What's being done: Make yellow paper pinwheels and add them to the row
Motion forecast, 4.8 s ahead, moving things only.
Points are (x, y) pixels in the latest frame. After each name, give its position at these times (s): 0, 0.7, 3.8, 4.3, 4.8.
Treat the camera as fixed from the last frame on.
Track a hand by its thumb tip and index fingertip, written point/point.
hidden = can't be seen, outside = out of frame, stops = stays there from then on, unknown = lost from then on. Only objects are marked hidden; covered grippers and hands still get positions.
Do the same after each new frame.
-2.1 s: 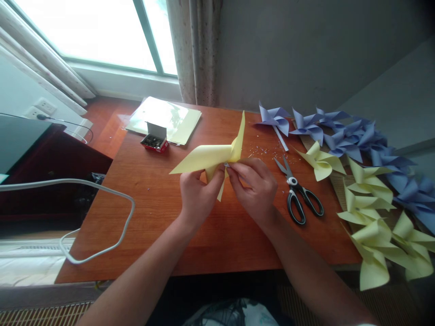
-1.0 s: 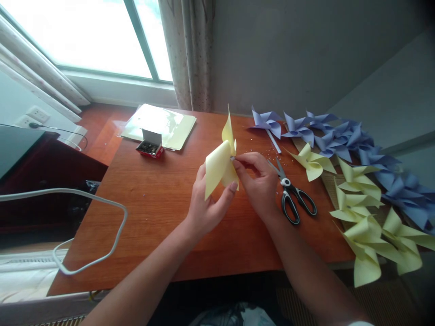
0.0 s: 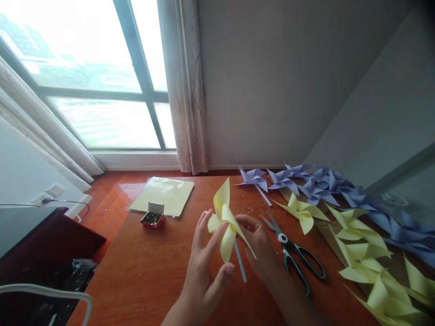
yellow paper pinwheel: (227, 222) (227, 223) (228, 210) stops
left hand: (231, 263)/(227, 226) (232, 262)/(212, 216) (228, 257)/(222, 218) (229, 273)/(221, 217) (231, 266)/(222, 218)
right hand: (232, 224)/(230, 223) (228, 227)/(228, 231) (226, 216)/(225, 215) stops

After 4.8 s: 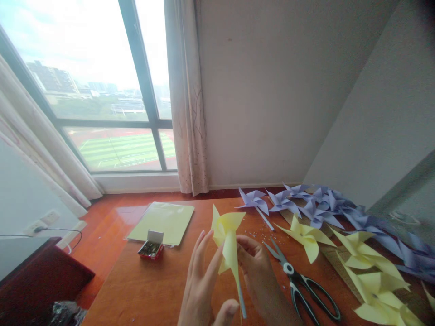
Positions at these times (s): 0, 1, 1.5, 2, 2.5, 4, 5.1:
yellow paper pinwheel: (227, 236) (229, 234) (241, 231) (248, 227) (235, 219) (322, 289) (308, 279)
pale blue paper stick: (241, 294) (233, 296) (238, 288) (246, 282) (239, 269) outside outside
left hand: (234, 304)/(224, 248) (229, 278)/(227, 242) (219, 255)/(218, 254) (251, 295)/(250, 295) (246, 282)/(243, 279) (288, 316)/(288, 282) (251, 301)/(258, 272)
right hand: (230, 245)/(227, 246) (232, 243)/(229, 241) (245, 237)/(239, 239) (247, 235)/(244, 235) (244, 256)/(243, 258) outside outside/(312, 318)

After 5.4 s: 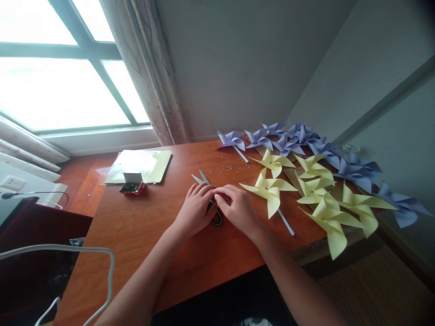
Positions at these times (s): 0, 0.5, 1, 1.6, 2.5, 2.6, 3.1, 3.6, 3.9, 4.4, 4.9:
left hand: (216, 204)/(221, 194) (203, 191)/(204, 200) (209, 194)/(209, 202) (210, 195)/(210, 202) (210, 195)/(210, 202) (210, 195)/(210, 202) (210, 196)/(209, 202) (210, 196)/(210, 202) (210, 196)/(209, 202) (211, 196)/(209, 203) (208, 195)/(206, 198)
right hand: (218, 195)/(211, 194) (203, 184)/(203, 191) (250, 170)/(247, 170) (284, 172)/(283, 168) (281, 172)/(278, 170) (279, 173)/(277, 170) (273, 173)/(271, 179) (270, 172)/(270, 172) (266, 179)/(268, 173) (258, 179)/(259, 171) (215, 188)/(213, 189)

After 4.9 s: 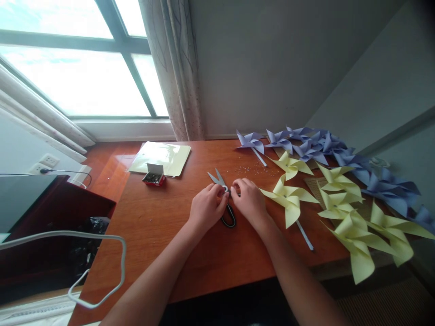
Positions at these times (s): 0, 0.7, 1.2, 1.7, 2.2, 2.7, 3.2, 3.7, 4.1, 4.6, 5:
black-handled scissors: (226, 194) (217, 197) (182, 194) stops
left hand: (226, 194)/(223, 197) (219, 205)/(219, 195) (188, 198)/(188, 188) (242, 189)/(244, 199) (240, 195)/(241, 203) (224, 181)/(225, 190) (194, 174)/(202, 186) (207, 176)/(211, 186) (231, 184)/(233, 193) (240, 188)/(240, 199) (239, 188)/(242, 196)
right hand: (233, 188)/(230, 188) (238, 212)/(227, 214) (234, 211)/(226, 211) (237, 186)/(227, 188) (234, 190)/(227, 191) (237, 186)/(228, 186) (209, 211)/(209, 222) (237, 185)/(230, 184) (232, 185)/(225, 183) (232, 187)/(224, 193) (234, 187)/(225, 191)

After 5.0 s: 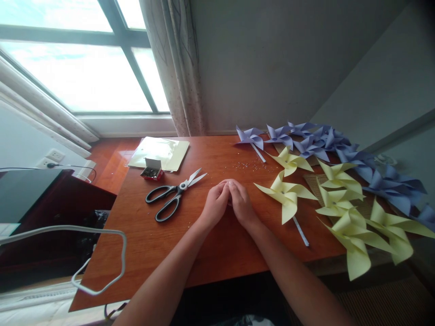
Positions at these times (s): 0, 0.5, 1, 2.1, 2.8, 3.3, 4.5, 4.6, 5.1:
yellow paper pinwheel: (285, 193) (285, 193) (285, 193) (285, 193) (285, 193) (285, 193) (282, 192) (282, 189) (258, 180)
pale blue paper stick: (300, 228) (300, 228) (300, 228) (300, 228) (300, 228) hidden (294, 223) (293, 222) (270, 215)
left hand: (235, 183)/(238, 191) (235, 184)/(237, 194) (180, 220)/(180, 219) (237, 241)/(232, 204) (239, 161)/(241, 157) (233, 172)/(235, 165) (236, 176)/(240, 176) (241, 186)/(246, 187) (267, 203)/(269, 203)
right hand: (230, 182)/(221, 187) (229, 183)/(220, 188) (207, 212)/(200, 211) (243, 189)/(237, 183) (252, 195)/(250, 198) (286, 201)/(284, 191) (294, 223)/(293, 220) (293, 222)/(292, 218) (272, 216)/(267, 212)

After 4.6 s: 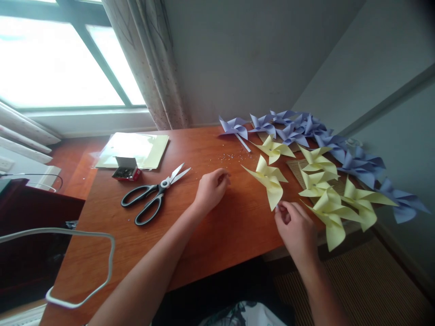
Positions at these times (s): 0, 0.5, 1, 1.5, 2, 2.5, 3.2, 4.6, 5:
yellow paper pinwheel: (267, 177) (243, 171) (242, 171) (238, 171) (241, 173) (243, 172) (255, 164) (256, 193) (258, 196)
pale blue paper stick: (278, 208) (256, 205) (253, 206) hidden hidden hidden (248, 193) (152, 180) (152, 180)
left hand: (227, 178)/(231, 179) (253, 193)/(254, 193) (251, 192)/(251, 190) (250, 195)/(247, 195) (246, 195)/(244, 196) (248, 196)/(246, 198) (253, 198)/(253, 197) (237, 190)/(248, 196) (266, 198)/(266, 198)
right hand: (278, 208)/(277, 205) (259, 206)/(254, 201) (271, 202)/(268, 194) (244, 185)/(238, 169) (248, 185)/(242, 175) (249, 182)/(243, 173) (259, 175)/(256, 170) (268, 196)/(258, 189) (271, 200)/(262, 197)

